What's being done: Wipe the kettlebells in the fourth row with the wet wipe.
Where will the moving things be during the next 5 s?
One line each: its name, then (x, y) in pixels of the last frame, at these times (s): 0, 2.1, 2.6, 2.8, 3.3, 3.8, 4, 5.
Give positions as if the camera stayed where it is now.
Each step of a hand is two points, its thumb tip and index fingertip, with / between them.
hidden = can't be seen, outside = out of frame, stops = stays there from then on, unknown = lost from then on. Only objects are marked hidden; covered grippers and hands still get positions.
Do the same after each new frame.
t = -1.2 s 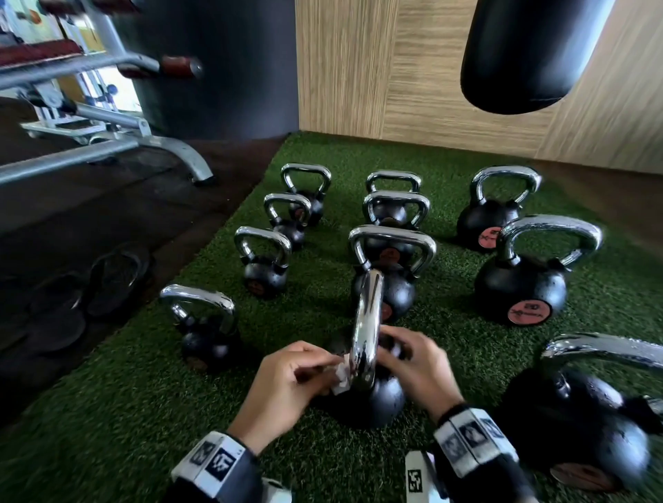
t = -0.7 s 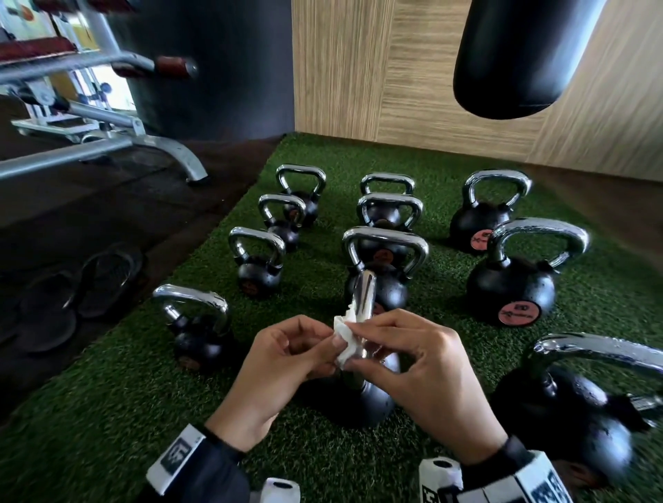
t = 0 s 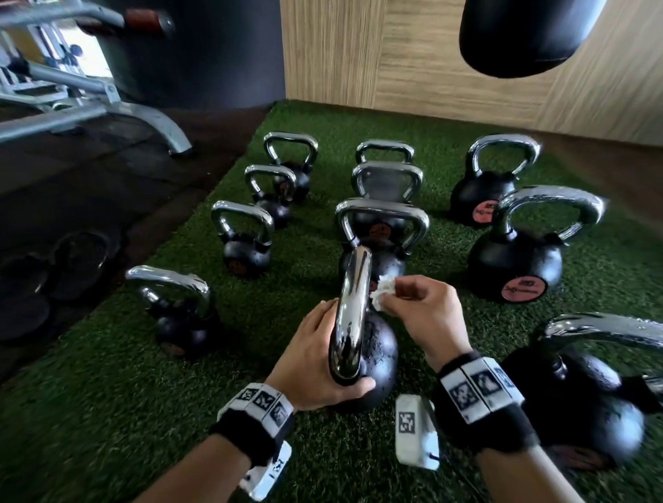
white wet wipe: (383, 292) (343, 362) (352, 361) (354, 346) (361, 308) (366, 304) (364, 309) (385, 271)
left hand: (376, 383)/(352, 313) (348, 380)/(358, 310) (358, 376)/(358, 313) (357, 375)/(349, 304) (353, 376)/(354, 310) (354, 376)/(343, 307) (357, 377)/(347, 314) (335, 384)/(337, 273)
right hand: (377, 298)/(387, 288) (334, 380)/(342, 363) (352, 351)/(341, 347) (344, 354)/(329, 345) (348, 327)/(334, 314) (330, 315)/(356, 300) (359, 295)/(365, 286) (384, 272)/(387, 261)

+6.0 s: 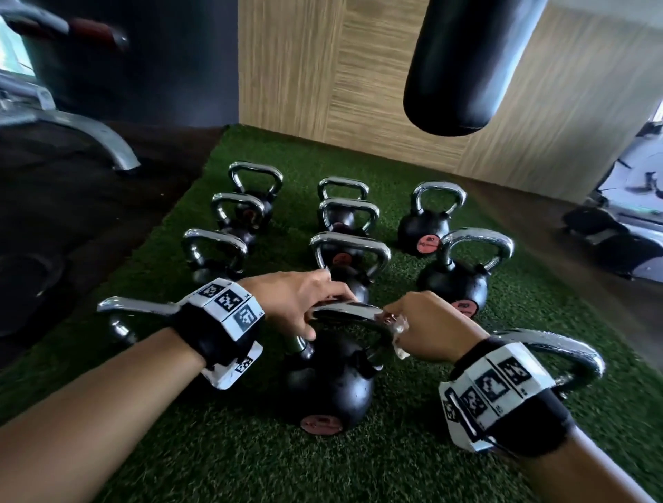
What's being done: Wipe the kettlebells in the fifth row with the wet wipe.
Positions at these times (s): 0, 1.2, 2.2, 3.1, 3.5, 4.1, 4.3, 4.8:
white wet wipe: (397, 332) (594, 338) (605, 372) (597, 411) (601, 392) (601, 340) (583, 349) (522, 335)
black kettlebell with chrome handle: (554, 384) (529, 391) (536, 394) (549, 394) (549, 394) (549, 395) (534, 397) (527, 391)
left hand: (315, 338)/(355, 298) (506, 373)/(504, 361) (503, 373)/(491, 357) (497, 381)/(478, 391) (589, 383)/(576, 371) (594, 342)/(599, 327) (572, 354)/(583, 338) (515, 342)/(518, 325)
right hand: (399, 330)/(375, 323) (595, 349)/(588, 323) (606, 373)/(601, 357) (611, 427)/(597, 408) (608, 408)/(623, 394) (570, 388)/(567, 359) (541, 380)/(534, 371) (545, 382)/(532, 371)

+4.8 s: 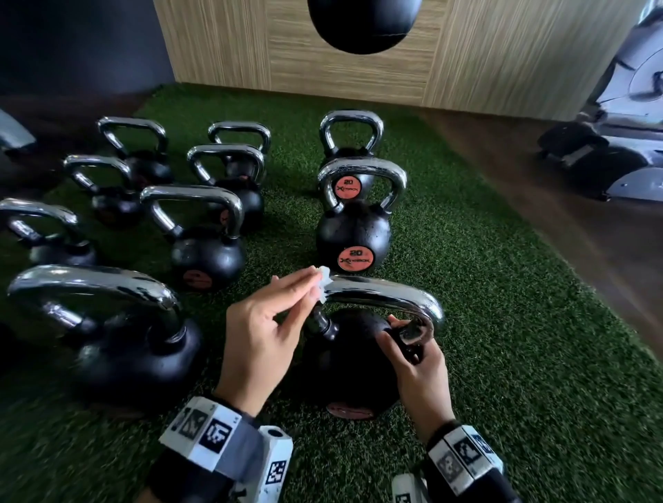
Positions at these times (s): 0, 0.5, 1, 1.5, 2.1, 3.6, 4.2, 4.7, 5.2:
white wet wipe: (323, 283) (300, 294) (296, 312) (354, 270) (356, 263) (353, 373) (341, 350) (363, 360) (422, 306)
left hand: (314, 293)/(317, 270) (287, 303)/(288, 287) (314, 327)/(300, 306) (356, 278)/(352, 279) (352, 273)/(356, 256) (348, 385)/(355, 365) (329, 362)/(337, 346) (350, 356)/(346, 353) (394, 397)/(342, 302)
right hand: (383, 336)/(389, 323) (383, 336)/(388, 322) (381, 358)/(390, 333) (410, 368)/(377, 359) (369, 325)/(372, 303) (370, 325)/(374, 306) (388, 343)/(388, 308) (373, 379)/(364, 347) (417, 316)/(423, 307)

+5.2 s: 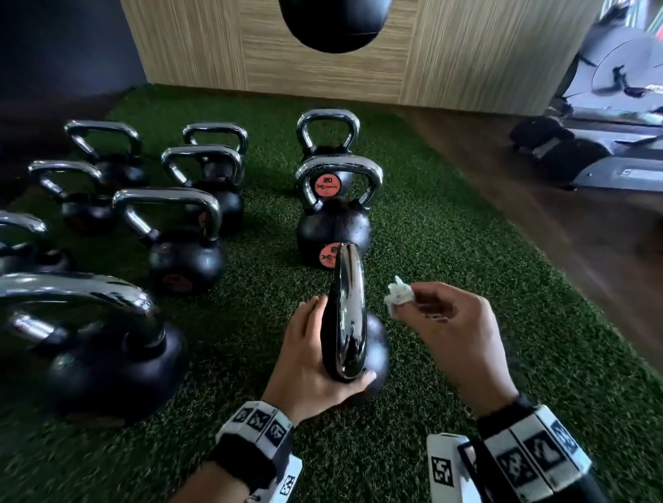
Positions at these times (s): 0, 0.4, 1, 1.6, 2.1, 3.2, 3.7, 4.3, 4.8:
white wet wipe: (398, 296) (380, 291) (374, 265) (356, 274) (333, 334) hidden hidden hidden (360, 293)
black kettlebell with chrome handle: (349, 332) (343, 330) (340, 332) (337, 333) (335, 330) (336, 334) (336, 335) (341, 335) (344, 333)
left hand: (376, 386)/(323, 297) (343, 375)/(335, 301) (343, 373)/(325, 303) (344, 371)/(332, 305) (339, 373)/(327, 316) (344, 367)/(334, 296) (344, 364)/(339, 297) (346, 366)/(334, 290) (347, 369)/(334, 293)
right hand: (393, 305)/(399, 296) (379, 297)/(385, 294) (374, 269)/(373, 261) (365, 282)/(358, 269) (335, 349)/(340, 326) (336, 340)/(313, 334) (329, 316)/(314, 305) (350, 291)/(365, 284) (365, 281)/(368, 278)

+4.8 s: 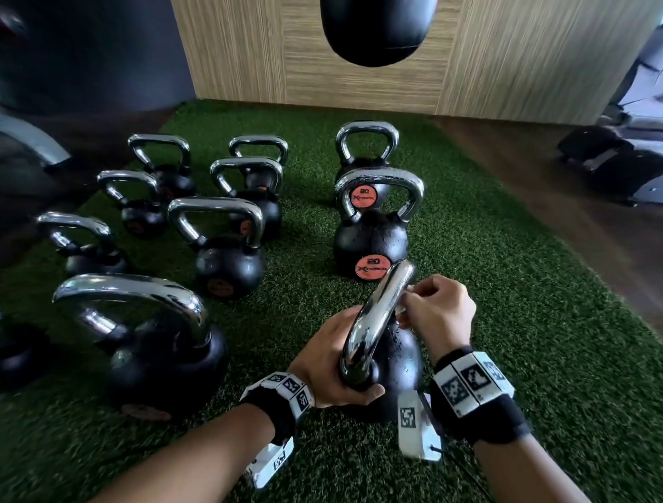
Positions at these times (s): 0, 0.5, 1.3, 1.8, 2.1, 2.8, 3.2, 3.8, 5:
white wet wipe: (400, 308) (419, 289) (448, 328) (463, 259) (476, 209) (454, 159) (419, 140) (392, 155) (417, 182)
left hand: (385, 386)/(376, 308) (387, 386)/(354, 274) (349, 322)/(389, 281) (373, 252)/(369, 249) (355, 232)/(351, 229) (329, 208)/(321, 199) (363, 232)/(351, 222) (372, 220)/(366, 216) (371, 217)/(367, 206)
right hand: (405, 296)/(408, 293) (406, 292)/(421, 277) (450, 329)/(440, 322) (460, 250)/(447, 246) (478, 201)/(468, 202) (450, 162)/(448, 152) (414, 154)/(414, 143) (390, 153)/(384, 143) (425, 175)/(422, 174)

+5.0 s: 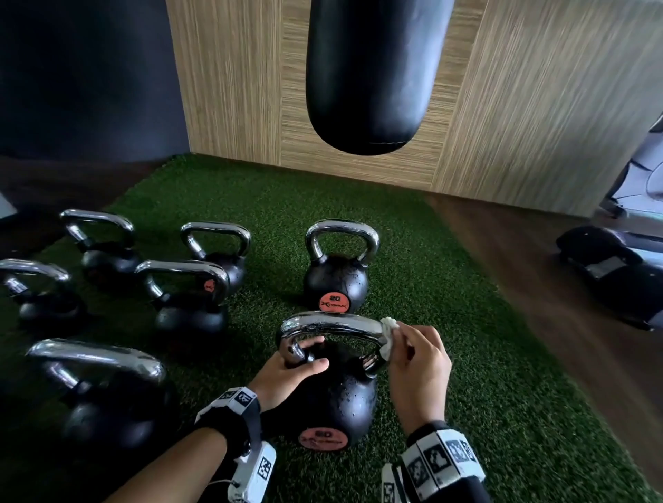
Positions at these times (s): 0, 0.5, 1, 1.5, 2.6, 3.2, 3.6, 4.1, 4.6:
white wet wipe: (387, 336) (384, 369) (354, 387) (342, 371) (300, 316) (277, 338) (283, 363) (325, 320) hidden
left hand: (326, 365)/(325, 342) (325, 363)/(314, 344) (327, 354)/(330, 372) (336, 345)/(348, 348) (291, 315)/(301, 297) (272, 341)/(281, 325) (294, 363)/(295, 358) (327, 326)/(313, 338) (326, 329)/(322, 344)
right hand: (398, 329)/(394, 324) (389, 366)/(380, 364) (359, 381)/(353, 374) (343, 372)/(376, 369) (349, 367)/(352, 359) (349, 368)/(353, 357) (345, 375)/(353, 359) (349, 422)/(352, 421) (336, 354)/(343, 342)

